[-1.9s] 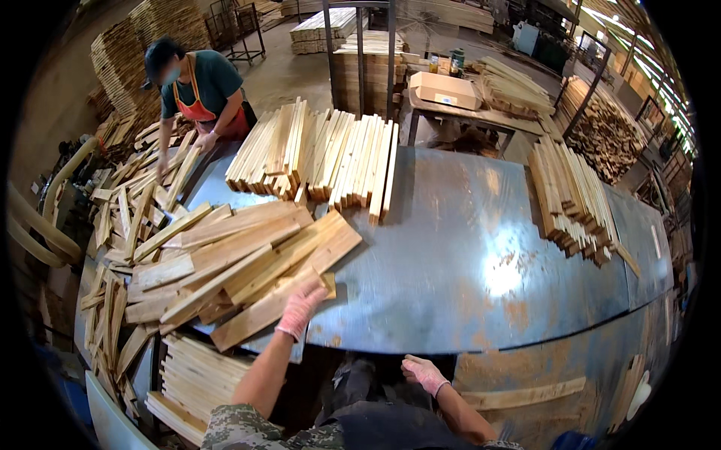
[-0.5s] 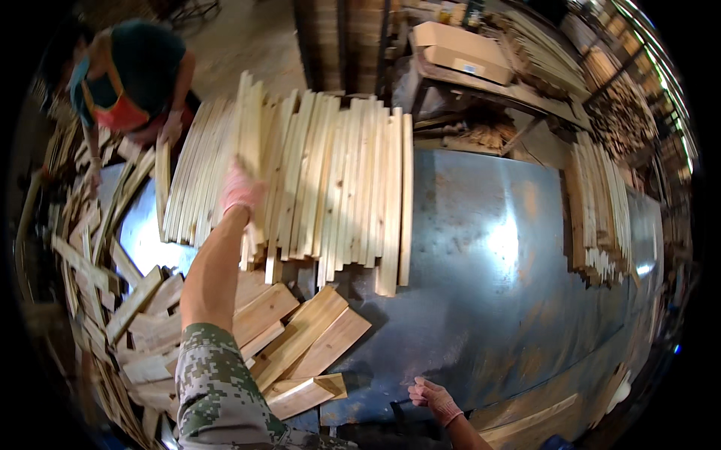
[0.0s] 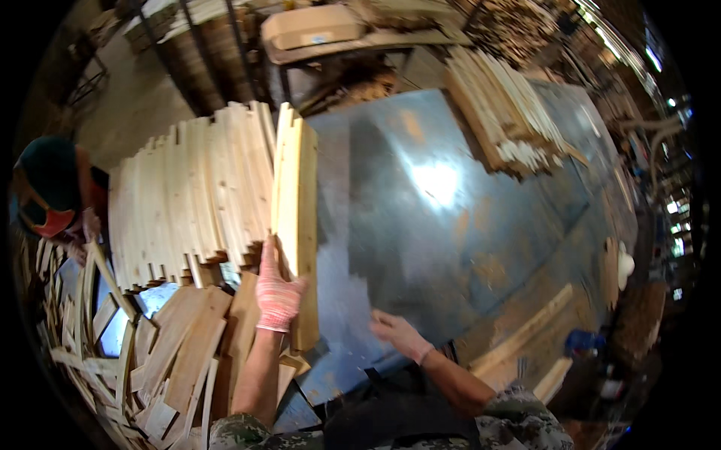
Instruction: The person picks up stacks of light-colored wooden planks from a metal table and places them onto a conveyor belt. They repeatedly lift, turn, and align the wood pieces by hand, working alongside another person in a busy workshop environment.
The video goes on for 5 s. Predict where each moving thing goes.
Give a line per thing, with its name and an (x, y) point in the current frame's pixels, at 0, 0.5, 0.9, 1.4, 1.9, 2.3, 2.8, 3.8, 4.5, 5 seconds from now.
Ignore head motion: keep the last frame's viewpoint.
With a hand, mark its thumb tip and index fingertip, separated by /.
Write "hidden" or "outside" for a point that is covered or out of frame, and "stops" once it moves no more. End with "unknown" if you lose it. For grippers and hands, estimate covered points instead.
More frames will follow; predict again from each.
small bundle of pale planks: (293, 219) (417, 311) (411, 320) (415, 321) (418, 322) (429, 329) (428, 326) (422, 329) stops
golden wooden plank: hidden (414, 306) (415, 312) (425, 314) (432, 325) (449, 319) (458, 326) (459, 329) (377, 394) outside
left hand: (304, 272)/(269, 238) (398, 335)/(391, 325) (381, 354)/(383, 350) (407, 369)/(397, 364) (417, 365)/(397, 361) (431, 381)/(404, 377) (422, 377)/(410, 373) (399, 378)/(403, 374) (379, 417)/(382, 414) outside
right hand: (373, 326)/(372, 315) (415, 333)/(414, 323) (414, 333)/(411, 324) (427, 330)/(428, 333) (434, 341)/(435, 343) (454, 337)/(454, 338) (464, 341)/(461, 345) (465, 345)/(461, 348) (418, 411)/(419, 405) outside

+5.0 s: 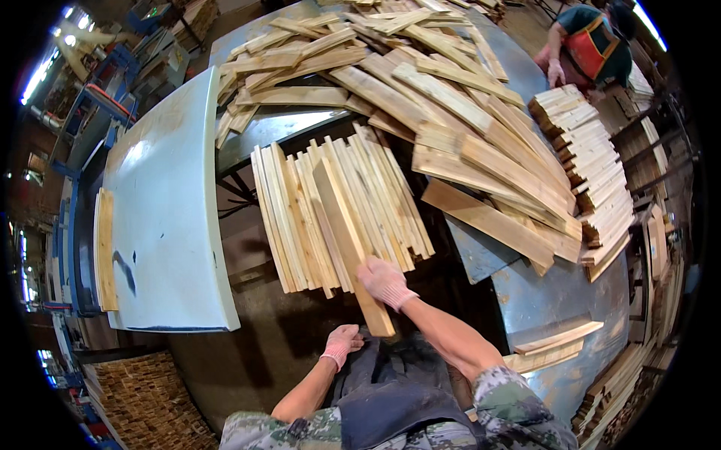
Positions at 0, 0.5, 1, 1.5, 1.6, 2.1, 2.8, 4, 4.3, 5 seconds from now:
small bundle of pale planks: (545, 355) (545, 355) (545, 355) (545, 355) (545, 355) (545, 355) (541, 360) (541, 329) (534, 342) (531, 348)
golden wooden plank: (351, 245) (312, 223) (310, 225) (312, 220) (329, 220) (489, 277) (492, 425) (535, 365) (532, 352) (535, 358)
long pale wooden plank: (559, 336) (559, 336) (559, 336) (559, 336) (559, 336) (559, 336) (560, 336) (550, 317) (550, 330) (540, 331)
left hand: (357, 326)/(358, 329) (327, 334)/(331, 337) (333, 327)/(334, 330) (338, 320)/(339, 321) (332, 307)/(335, 308) (462, 323)/(464, 301) (508, 376)/(541, 352) (520, 341)/(526, 321) (521, 350)/(515, 341) (499, 351)/(497, 341)
right hand: (362, 267)/(368, 270) (307, 239)/(315, 235) (308, 255)/(321, 244) (330, 249)/(329, 252) (342, 258)/(338, 259) (455, 328)/(466, 315) (478, 424)/(470, 423) (528, 370)/(517, 369) (529, 355)/(524, 353) (532, 347)/(533, 356)

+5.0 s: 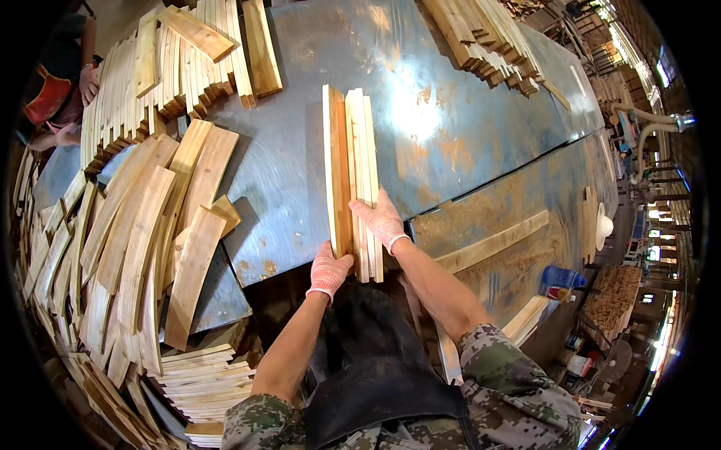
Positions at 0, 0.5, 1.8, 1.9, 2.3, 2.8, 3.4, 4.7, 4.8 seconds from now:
small bundle of pale planks: (359, 186) (367, 184) (491, 195) (495, 194) (506, 192) stops
long pale wooden plank: (336, 174) (323, 170) (329, 182) (331, 182) (315, 155) (322, 165) (287, 177) (343, 31) (344, 39)
orange-streaked wooden plank: (198, 33) (198, 33) (198, 33) (198, 33) (198, 33) outside (270, 6) (366, 14) (373, 27)
left hand: (347, 252)/(336, 245) (342, 259)/(334, 243) (343, 227)/(327, 217) (341, 227)/(327, 217) (306, 224)/(298, 211) (304, 236)/(290, 209) (285, 255)/(278, 238) (354, 46)/(322, 44) (367, 45)/(356, 47)
right hand: (352, 201)/(372, 183) (380, 201)/(381, 197) (497, 236)/(515, 217) (499, 233)/(518, 215) (450, 161)/(459, 138) (344, 33)/(361, 11) (266, 39)/(289, 21) (378, 94)/(396, 68) (384, 108)/(401, 81)

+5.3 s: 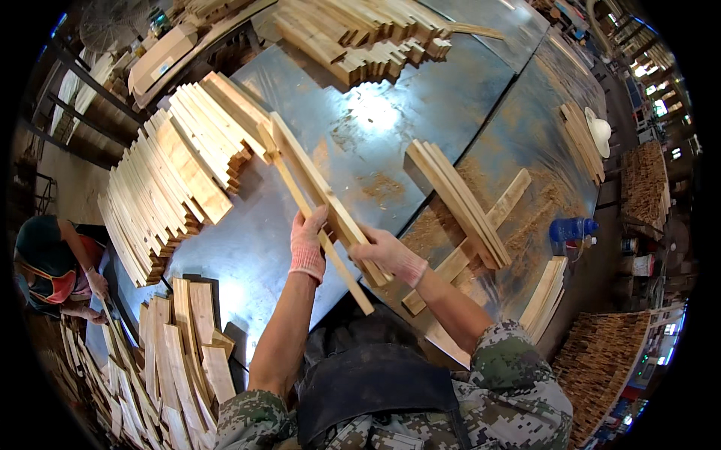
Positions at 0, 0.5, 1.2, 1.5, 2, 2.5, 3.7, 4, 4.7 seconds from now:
long pale wooden plank: (312, 219) (257, 323) (304, 442) outside outside hidden hidden hidden hidden
orange-streaked wooden plank: (327, 197) (451, 208) (438, 222) (438, 222) (438, 222) (438, 222) hidden hidden hidden
wide stack of pale planks: (191, 157) (191, 157) (191, 157) (191, 157) (191, 157) (191, 157) (201, 155) (207, 155) (228, 179)
left hand: (324, 208)/(318, 204) (261, 319)/(258, 318) (307, 443)/(305, 441) outside outside (272, 398)/(268, 394) (203, 234)/(193, 242) (215, 225)/(192, 235) (243, 262)/(212, 258)
right hand: (353, 251)/(343, 234) (471, 258)/(477, 238) (439, 246)/(433, 223) (386, 292)/(368, 279) (393, 333)/(386, 310) (340, 284)/(343, 273) (250, 130)/(260, 127) (256, 116)/(267, 115) (278, 144)/(296, 141)

